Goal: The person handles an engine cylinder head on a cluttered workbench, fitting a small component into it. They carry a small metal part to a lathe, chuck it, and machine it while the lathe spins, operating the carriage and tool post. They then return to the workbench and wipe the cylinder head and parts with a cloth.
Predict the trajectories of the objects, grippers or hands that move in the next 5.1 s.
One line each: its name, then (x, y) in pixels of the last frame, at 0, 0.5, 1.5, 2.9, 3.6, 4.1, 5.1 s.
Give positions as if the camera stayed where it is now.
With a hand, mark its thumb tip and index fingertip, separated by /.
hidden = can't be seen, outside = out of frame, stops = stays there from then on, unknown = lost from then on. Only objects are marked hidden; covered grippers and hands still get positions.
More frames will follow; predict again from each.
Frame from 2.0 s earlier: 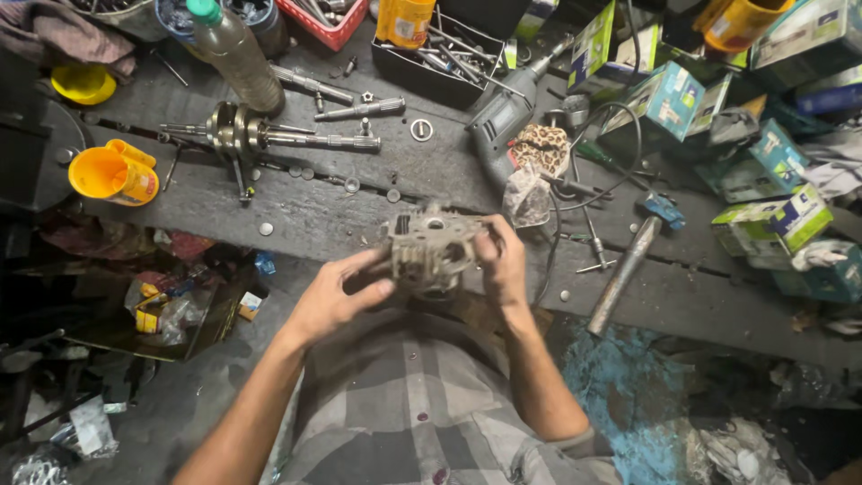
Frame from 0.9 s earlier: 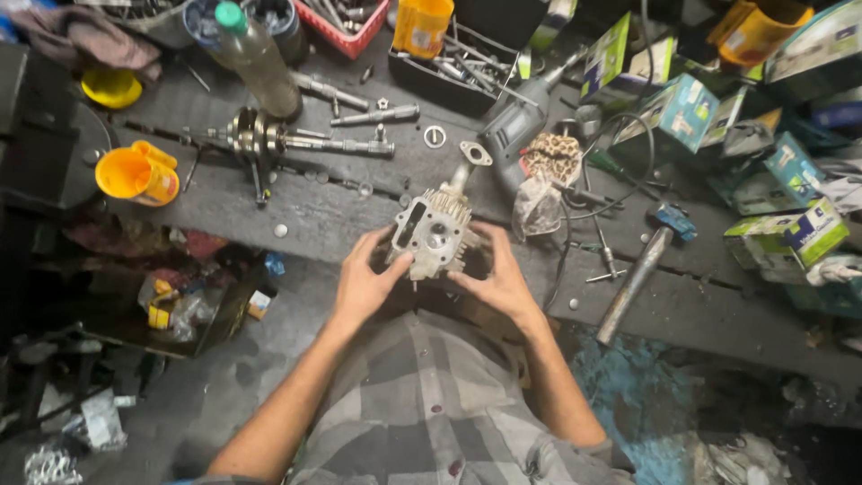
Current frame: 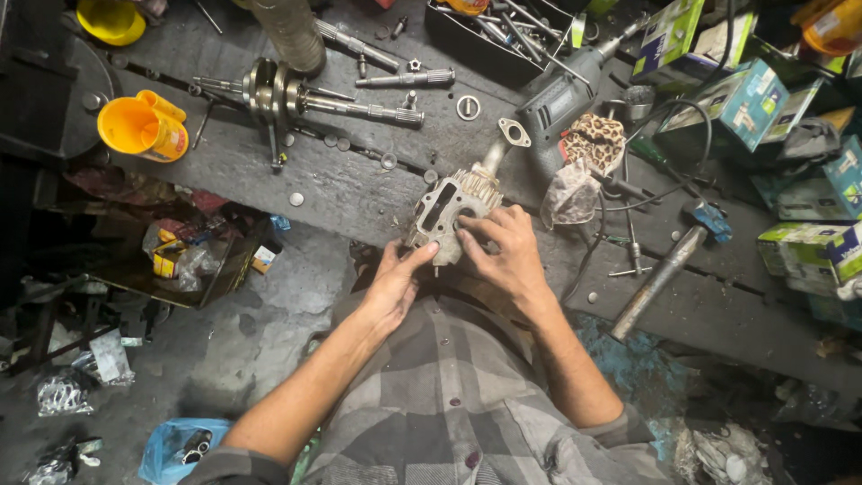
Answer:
cylinder head with intake pipe: (454, 216) (453, 215) (457, 217) (459, 218) (452, 216) (473, 246) (473, 246)
small metal valve guide: (409, 100) (409, 100) (409, 100) (409, 100) (409, 100) (422, 132) (450, 204)
left hand: (431, 249)/(418, 234) (432, 248)/(416, 232) (431, 251)/(432, 231) (405, 222)/(407, 202) (469, 265)/(470, 258) (435, 133)/(421, 103) (460, 220)/(464, 207)
right hand: (462, 236)/(463, 219) (461, 237)/(465, 220) outside/(857, 152) (521, 193)/(530, 180) (519, 224)/(515, 203) (512, 251)/(528, 226) (486, 266)/(484, 250)

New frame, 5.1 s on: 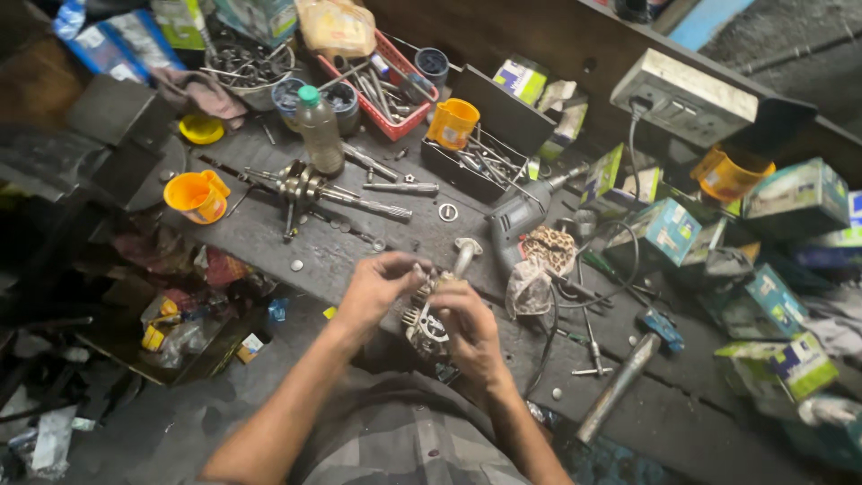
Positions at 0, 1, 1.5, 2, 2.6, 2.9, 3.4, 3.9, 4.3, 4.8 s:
small metal valve guide: (419, 272) hidden hidden hidden outside outside outside outside outside hidden
thin steel rod: (428, 304) (380, 355) (303, 368) hidden hidden hidden outside outside outside hidden
left hand: (420, 277)/(426, 268) (360, 351)/(350, 346) (278, 369)/(283, 362) outside outside outside outside outside outside unknown
right hand: (437, 314)/(436, 299) (405, 370)/(398, 374) (338, 383)/(331, 381) (67, 449)/(43, 427) outside outside outside outside unknown

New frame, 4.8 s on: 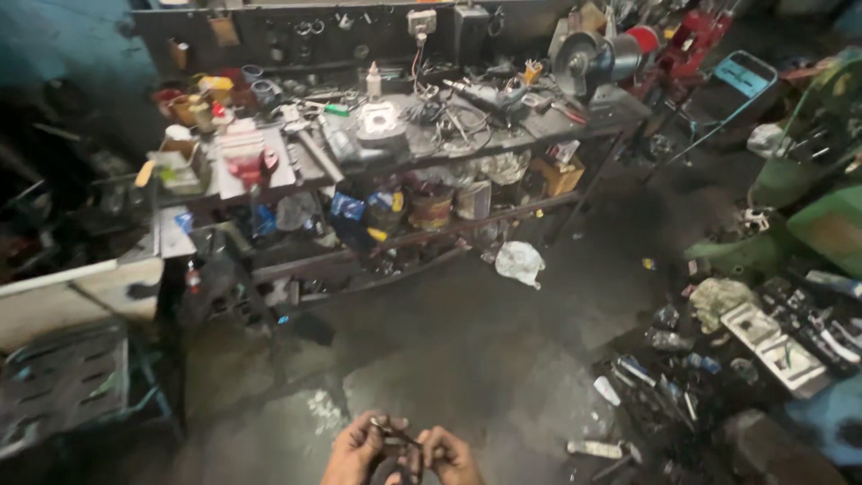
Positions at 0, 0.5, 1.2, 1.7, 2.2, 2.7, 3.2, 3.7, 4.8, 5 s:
square finned silver cylinder head: (380, 121) (380, 121) (380, 121) (380, 121) (379, 122) (429, 107) (422, 114) (403, 97) stops
small metal valve guide: (380, 426) (391, 260) (383, 123) (383, 128) (388, 135) (380, 128) (371, 120) (362, 112) (377, 186) (381, 222)
thin steel rod: (404, 438) (404, 258) (393, 123) hidden hidden hidden hidden (370, 114) hidden hidden
thin file with yellow handle: hidden hidden hidden hidden hidden hidden hidden hidden (356, 71) (360, 100)
left hand: (373, 429)/(389, 425) (376, 262)/(386, 257) (379, 121)/(386, 124) (367, 124)/(375, 125) (373, 132)/(379, 130) (403, 110)/(409, 111) (391, 100)/(397, 105) (349, 105)/(357, 107) (361, 189)/(366, 186) (368, 228)/(372, 223)
right hand: (425, 457)/(431, 461) (409, 257)/(414, 259) (396, 121)/(396, 117) (394, 100)/(390, 97) (382, 102)/(377, 100) (449, 103)/(446, 95) (442, 105)/(443, 98) (387, 116)/(378, 112) (352, 80)/(351, 78) (348, 105)/(350, 107)

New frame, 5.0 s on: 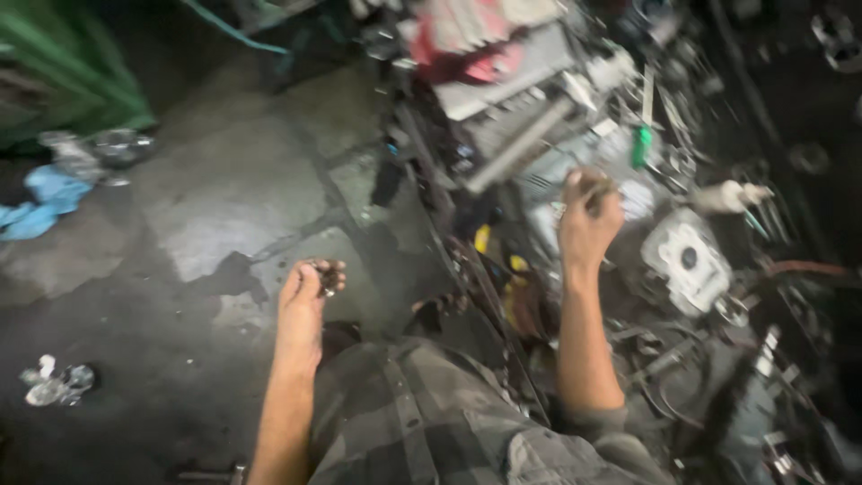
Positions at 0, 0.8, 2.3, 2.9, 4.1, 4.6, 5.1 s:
small metal valve guide: (327, 283) outside hidden hidden outside outside outside
thin file with yellow handle: (594, 197) outside outside outside outside outside outside
left hand: (305, 264)/(327, 268) outside outside outside outside outside outside
right hand: (574, 176)/(577, 181) outside outside outside outside outside outside

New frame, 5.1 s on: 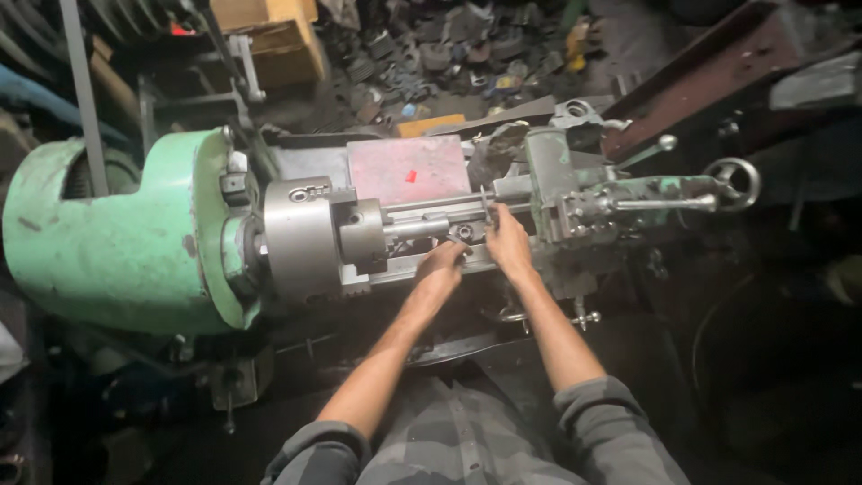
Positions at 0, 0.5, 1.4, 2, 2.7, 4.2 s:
thin file with yellow handle: (489, 213) (495, 239) (491, 231) stops
T-handle chuck key: hidden hidden hidden (396, 344) (436, 240) (381, 244)
left hand: (460, 260)/(468, 249) (425, 302)/(413, 289) (325, 343)/(321, 344) (379, 352)/(375, 342) (309, 181)/(244, 166) (366, 272)/(373, 242)
right hand: (485, 227)/(491, 203) (505, 277)/(505, 260) (475, 322)/(466, 317) (414, 359)/(401, 332) (439, 263)/(432, 259) (380, 274)/(380, 224)

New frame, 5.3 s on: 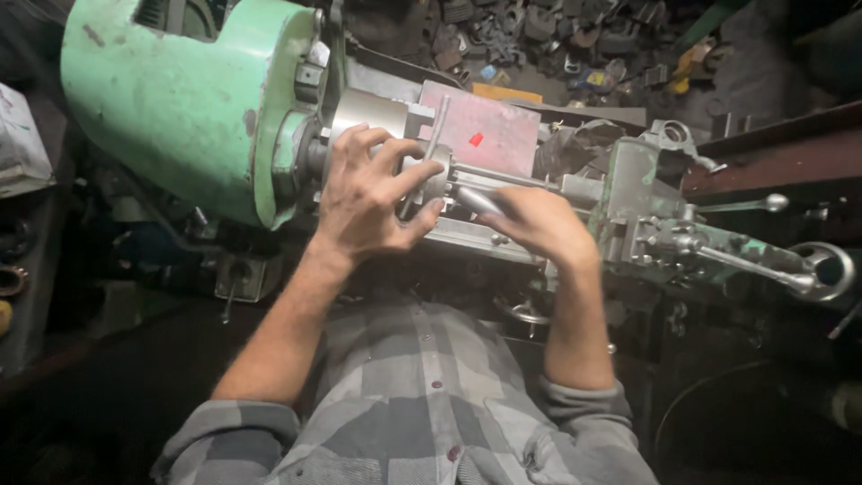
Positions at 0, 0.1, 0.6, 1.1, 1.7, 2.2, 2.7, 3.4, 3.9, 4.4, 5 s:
small metal valve guide: (498, 240) (498, 240) (498, 240) (505, 238) (488, 255) (481, 259) (502, 226) (500, 239) (481, 243) (508, 238) (461, 199)
T-handle chuck key: (431, 152) (430, 155) (432, 159) (425, 179) stops
steel cylindrical mandrel: (478, 201) (485, 230) hidden hidden hidden hidden hidden hidden hidden hidden hidden
left hand: (437, 205)/(435, 167) (437, 201)/(435, 169) (428, 194)/(440, 166) (458, 280)/(464, 280) (490, 254)/(498, 242) (496, 258)/(502, 264) (475, 372)/(463, 374) (484, 293)/(529, 262) (475, 223)/(481, 165) (449, 201)/(423, 136) (436, 198)/(429, 128)
right hand: (487, 221)/(491, 205) (484, 250)/(487, 235) (394, 294)/(390, 272) (495, 240)/(511, 224) (499, 280)/(506, 269) (502, 290)/(495, 292) (499, 225)/(494, 211) (502, 246)/(502, 232) (503, 246)/(491, 241) (530, 238)/(522, 240) (473, 204)/(469, 191)

